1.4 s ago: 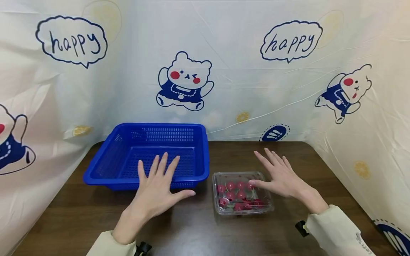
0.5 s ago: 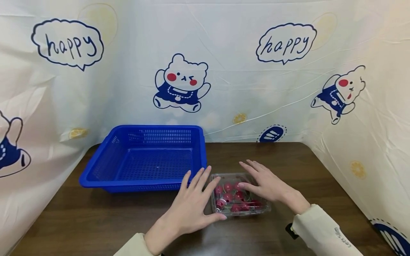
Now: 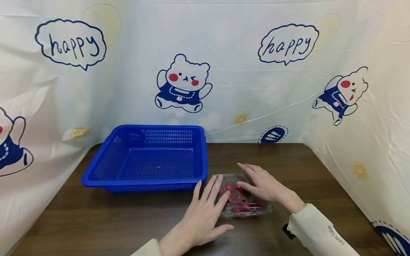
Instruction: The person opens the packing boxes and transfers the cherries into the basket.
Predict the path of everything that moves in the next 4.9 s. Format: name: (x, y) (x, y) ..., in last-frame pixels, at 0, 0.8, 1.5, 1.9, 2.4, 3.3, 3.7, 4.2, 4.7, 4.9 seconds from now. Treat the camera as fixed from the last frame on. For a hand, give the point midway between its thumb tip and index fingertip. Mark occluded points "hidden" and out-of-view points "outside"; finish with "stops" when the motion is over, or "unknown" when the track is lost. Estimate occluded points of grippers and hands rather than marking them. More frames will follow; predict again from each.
left hand: (226, 209) (232, 205) (230, 200) (229, 197) (229, 193) (218, 189) (220, 196) stops
right hand: (232, 175) (233, 178) (235, 179) (237, 179) (238, 181) (243, 181) (244, 180) (237, 183) (221, 201) (221, 200)

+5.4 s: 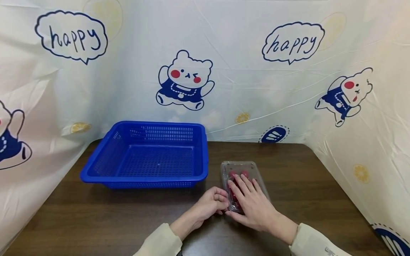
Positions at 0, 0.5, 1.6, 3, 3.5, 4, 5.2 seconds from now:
right hand: (221, 197) (222, 197) (225, 197) (224, 196) (223, 193) (225, 193) (231, 184)

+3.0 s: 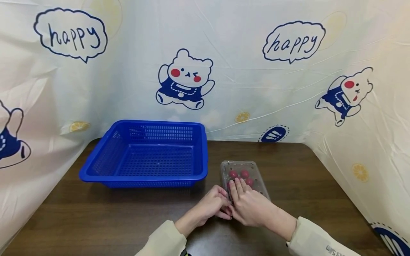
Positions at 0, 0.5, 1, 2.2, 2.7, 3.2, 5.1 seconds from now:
clear plastic clamshell box: (244, 187) (244, 186) (246, 185) (246, 186) (245, 185) (244, 184) (253, 184)
right hand: (224, 196) (224, 192) (225, 192) (231, 184) (233, 184) (244, 175) (289, 173)

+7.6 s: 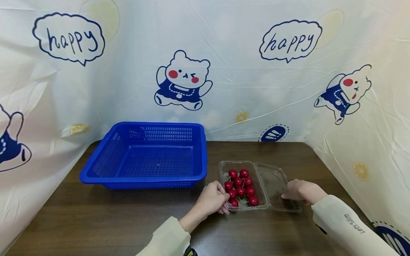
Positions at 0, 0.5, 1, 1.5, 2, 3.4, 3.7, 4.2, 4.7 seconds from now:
right hand: (283, 199) (281, 198) (278, 195) (270, 179) (261, 169) (253, 183) stops

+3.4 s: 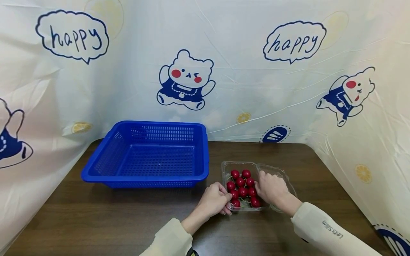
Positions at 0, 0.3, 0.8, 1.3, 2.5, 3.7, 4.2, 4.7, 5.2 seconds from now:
red cherry: (243, 192) (243, 192) (243, 192) (243, 192) hidden hidden hidden hidden (241, 174)
left hand: (224, 196) (223, 195) (222, 192) (225, 190) (239, 190) (241, 195) (241, 192) (238, 186) (235, 174)

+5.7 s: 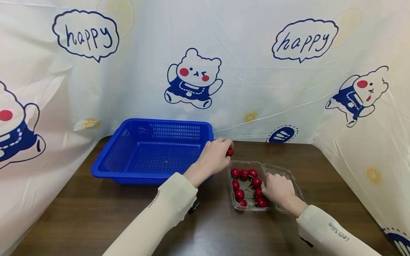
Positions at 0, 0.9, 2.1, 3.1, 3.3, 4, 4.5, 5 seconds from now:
red cherry: (229, 151) (198, 143) (169, 154) hidden hidden (168, 166) stops
left hand: (225, 153) (193, 144) (162, 154) (154, 159) (154, 159) (163, 148) (177, 140) (200, 143)

